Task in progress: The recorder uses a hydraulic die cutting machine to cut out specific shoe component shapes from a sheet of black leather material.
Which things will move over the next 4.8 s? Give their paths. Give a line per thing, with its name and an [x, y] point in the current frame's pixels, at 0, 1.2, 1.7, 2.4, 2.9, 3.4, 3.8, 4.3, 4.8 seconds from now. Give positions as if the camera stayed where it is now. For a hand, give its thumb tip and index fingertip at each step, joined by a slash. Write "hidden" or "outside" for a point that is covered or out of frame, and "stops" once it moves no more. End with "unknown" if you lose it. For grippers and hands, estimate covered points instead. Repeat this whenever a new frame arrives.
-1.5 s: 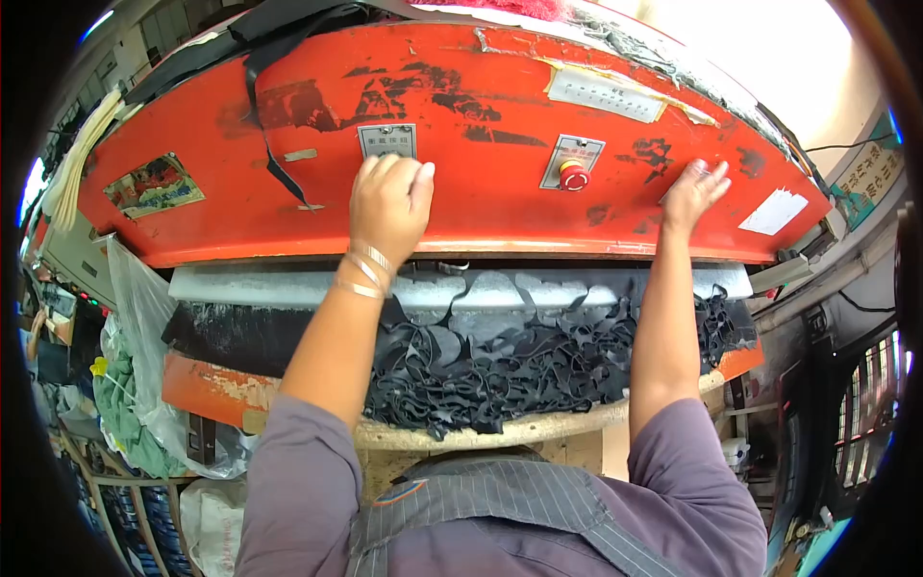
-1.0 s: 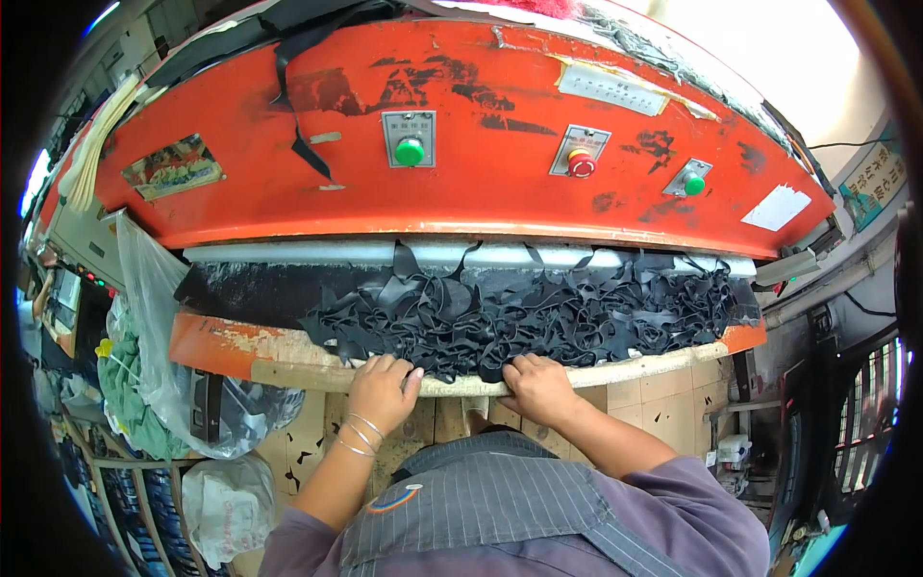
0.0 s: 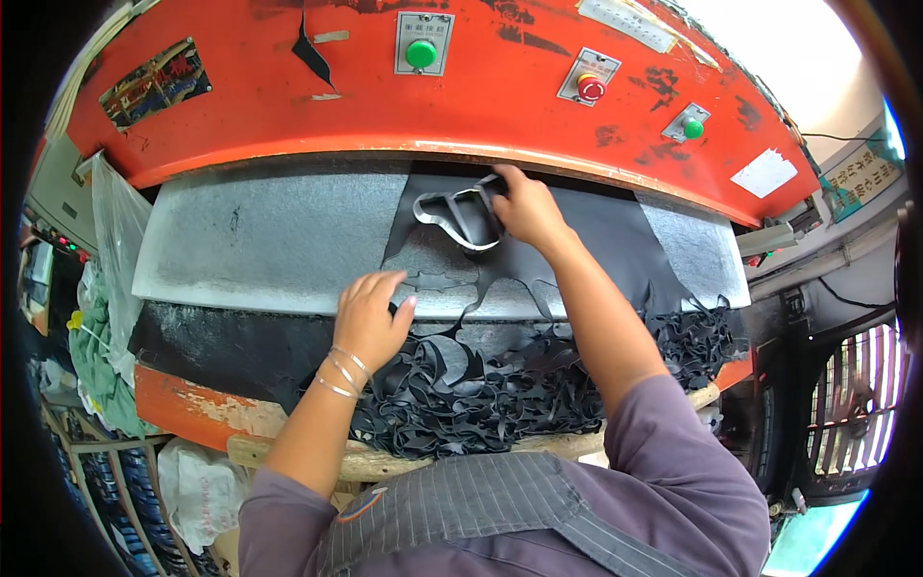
large wing-shaped metal cutting die: [461, 215] [518, 265] [516, 271] [512, 279] [555, 234] [575, 258] [570, 259] [615, 302] hidden
sliding press table with grey cutting board: [440, 257] [440, 257] [461, 304] [464, 271] [476, 265] [476, 265] [476, 265] [476, 265] [497, 284]
left hand: [412, 307]/[403, 276] [427, 192]/[428, 193] [427, 448]/[408, 455] [438, 440]/[421, 444] [494, 308]/[482, 270] [515, 297]/[506, 250] [514, 298]/[507, 249] [448, 183]/[436, 189] [551, 455]/[545, 452]
right hand: [502, 196]/[499, 170] [717, 191]/[725, 175] [534, 461]/[540, 429] [491, 322]/[488, 314] [563, 206]/[567, 204] [589, 295]/[598, 251] [586, 294]/[593, 259] [735, 217]/[745, 207] [557, 458]/[558, 434]

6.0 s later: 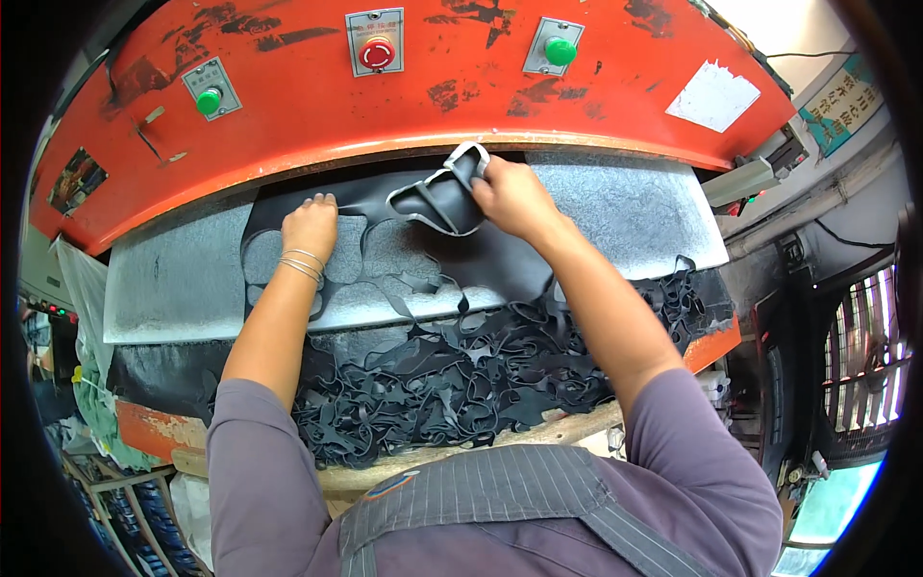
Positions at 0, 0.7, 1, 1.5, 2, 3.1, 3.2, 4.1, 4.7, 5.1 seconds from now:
large wing-shaped metal cutting die: [443, 196] [477, 249] [477, 245] [476, 285] hidden [546, 183] [570, 183] [622, 220] [647, 219] [563, 229]
sliding press table with grey cutting board: [418, 257] [418, 257] [411, 263] [385, 341] [418, 363] [497, 228] stops
left hand: [326, 212]/[326, 202] [423, 279]/[411, 230] [425, 278]/[410, 226] [165, 251]/[185, 250] [438, 473]/[434, 464] [401, 231]/[396, 200] [403, 229]/[398, 201] [503, 210]/[499, 190] [519, 282]/[524, 261] [489, 276]/[496, 237]
right hand: [479, 183]/[485, 183] [481, 297]/[503, 255] [482, 290]/[504, 251] [619, 174]/[643, 162] [468, 482]/[466, 454] [516, 219]/[524, 177] [542, 212]/[551, 174] [596, 184]/[586, 174] [642, 190]/[635, 188] [608, 237]/[607, 239]

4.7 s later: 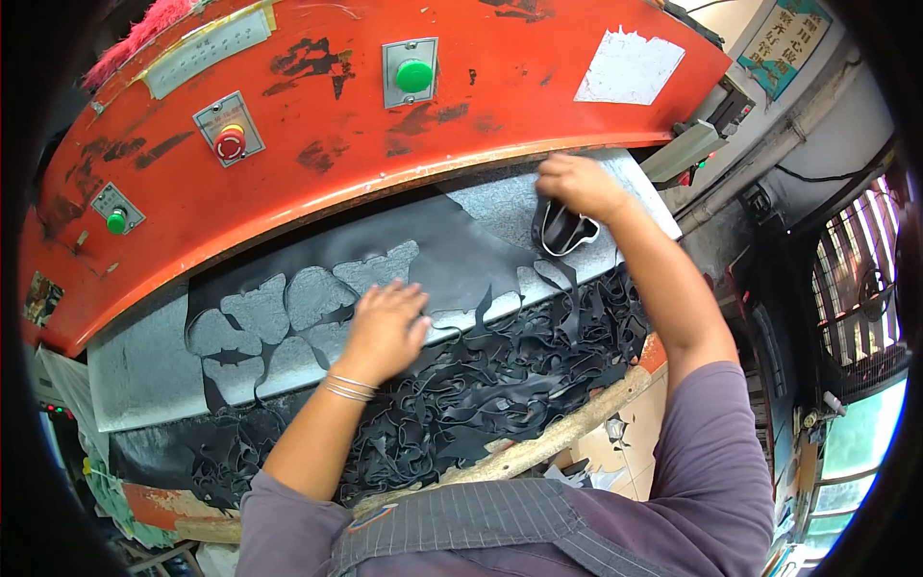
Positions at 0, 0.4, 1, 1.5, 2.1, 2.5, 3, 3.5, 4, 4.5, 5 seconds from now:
large wing-shaped metal cutting die: [564, 225] [473, 258] [454, 271] [453, 270] [448, 274] [449, 259] [455, 258] [451, 258] [441, 261] stops
sliding press table with grey cutting board: [382, 286] [382, 286] [382, 286] [382, 286] [382, 286] [382, 286] [382, 286] [382, 286] [378, 280] [360, 298] [316, 389]
left hand: [428, 330]/[431, 305] [399, 328]/[397, 288] unknown
right hand: [554, 194]/[546, 193] [524, 255]/[525, 256] [494, 303]/[491, 261] [495, 306]/[492, 265] [455, 295]/[437, 252] [426, 251]/[463, 231] [431, 316]/[463, 266] [424, 311]/[460, 267] [464, 373]/[497, 315] [485, 350]/[524, 293] [436, 225]/[479, 182]

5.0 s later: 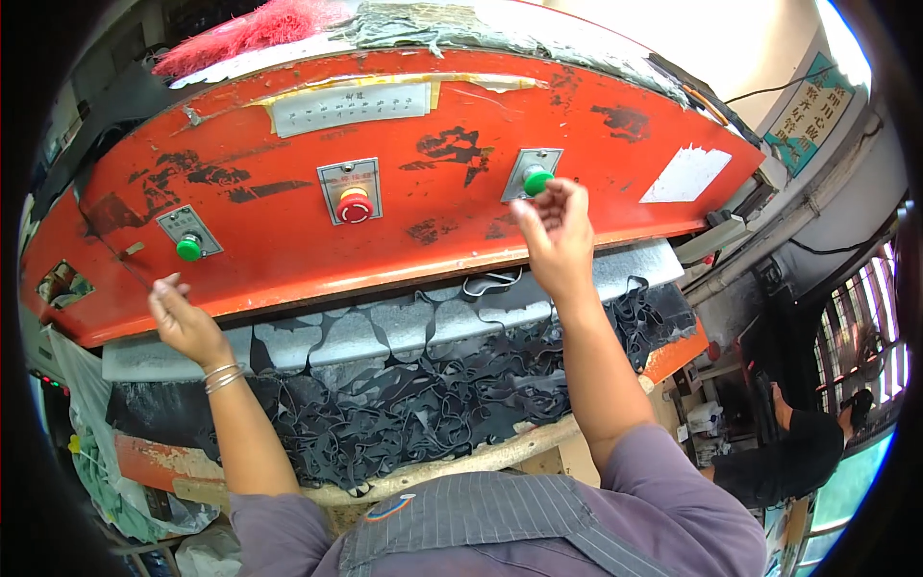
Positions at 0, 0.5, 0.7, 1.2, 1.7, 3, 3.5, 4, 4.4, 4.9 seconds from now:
large wing-shaped metal cutting die: [492, 281] [484, 273] [481, 269] [473, 260] [472, 341] [525, 271] [476, 381] stops
small curved metal cutting die: hidden hidden hidden hidden hidden hidden hidden [643, 307] [586, 288] [518, 268]
bunch of cut black leather pieces: hidden hidden hidden hidden [475, 301] [494, 339] [411, 303] [508, 404] [448, 367] [441, 319]
sliding press table with grey cutting board: [397, 325] [409, 339] [428, 330] [445, 280] stops
left hand: [166, 278]/[182, 274] [433, 465]/[426, 462] [452, 465]/[444, 460] [460, 348]/[448, 325] [469, 292]/[470, 287] [522, 308]/[510, 289] [386, 239]/[400, 256] [489, 378]/[521, 388] [454, 347]/[455, 345] [462, 328]/[455, 320]
right hand: [514, 209]/[541, 188] [482, 467]/[487, 443] [484, 466]/[483, 445] [461, 266]/[494, 247] [492, 314]/[491, 284] [538, 289]/[543, 264] [527, 388]/[526, 361] [636, 318]/[648, 299] [589, 302]/[596, 278] [521, 287]/[526, 248]

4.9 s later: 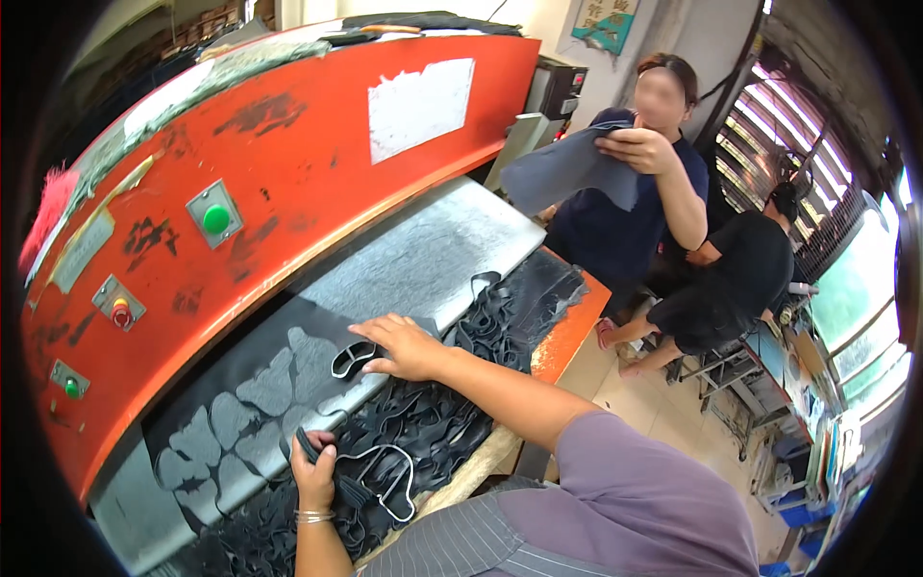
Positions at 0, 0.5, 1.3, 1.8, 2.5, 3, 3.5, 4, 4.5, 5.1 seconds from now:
small curved metal cutting die: [353, 359] [361, 356] [330, 473] [395, 539] hidden hidden hidden [376, 555] hidden hidden
squarish metal cutting die: hidden hidden hidden hidden outside outside outside outside [551, 345] [570, 326]
bunch of cut black leather pieces: [309, 447] [315, 443] [263, 500] outside outside outside hidden hidden hidden hidden
rectangular stack of black leather sheets: [570, 170] [570, 170] [570, 170] [570, 170] [570, 170] [570, 170] [570, 170] [570, 170] [570, 170] [556, 213]
left hand: [331, 447]/[324, 439] [337, 444]/[327, 439] [232, 479]/[248, 477] [342, 565]/[320, 568] outside outside outside outside [498, 332]/[487, 322] [504, 254]/[498, 257]
right hand: [372, 371]/[357, 328] [418, 370]/[406, 336] [350, 476]/[327, 455] [417, 525]/[385, 512] [408, 533]/[377, 528] [404, 576]/[367, 569] outside outside [546, 379]/[548, 342] [555, 352]/[559, 325]

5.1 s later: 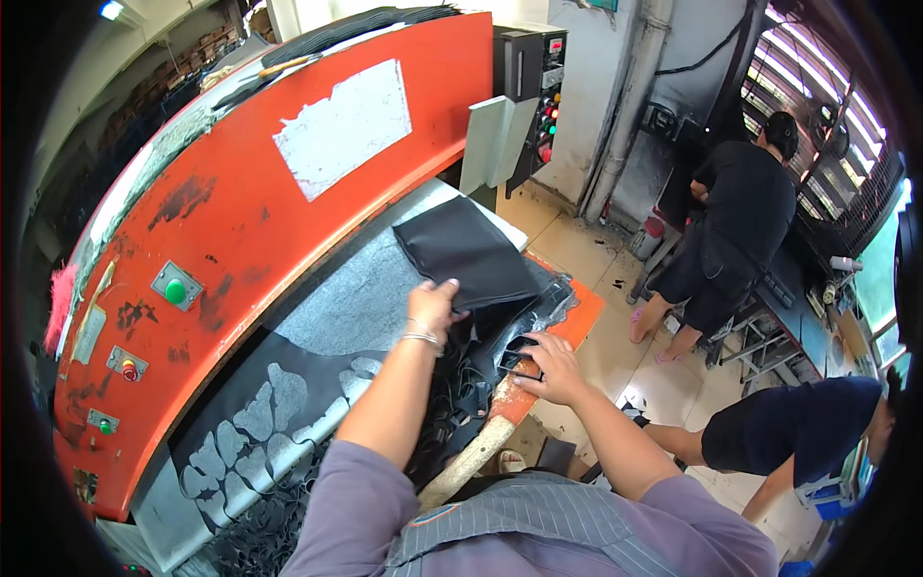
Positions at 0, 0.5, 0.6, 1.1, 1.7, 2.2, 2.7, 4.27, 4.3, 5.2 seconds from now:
squarish metal cutting die: [525, 359] [512, 353] [515, 354] [515, 354] [515, 354] [515, 354] [515, 354] [374, 336] stops
rectangular stack of black leather sheets: [464, 254] [401, 291] [401, 293] [413, 281] [440, 282] [388, 298] [378, 299] [368, 314] stops
sliding press table with grey cutting board: [310, 361] [310, 361] [310, 361] [310, 361] [310, 361] [310, 361] [310, 361] [310, 361] [310, 361] [336, 406]
left hand: [452, 282]/[450, 283] [346, 320]/[350, 322] [352, 322]/[357, 325] [416, 337]/[421, 327] [446, 349]/[447, 331] [326, 328]/[332, 328] [347, 339]/[340, 328] [399, 383]/[381, 364] [399, 383]/[381, 365] [356, 500]/[315, 485]
right hand: [517, 383]/[522, 352] [514, 366]/[520, 330] [507, 332]/[518, 304] [475, 322]/[443, 345] [476, 328]/[481, 304] [441, 243]/[462, 231] [431, 277]/[447, 249] [398, 343]/[358, 321] [399, 344]/[360, 321] [404, 346]/[373, 304]

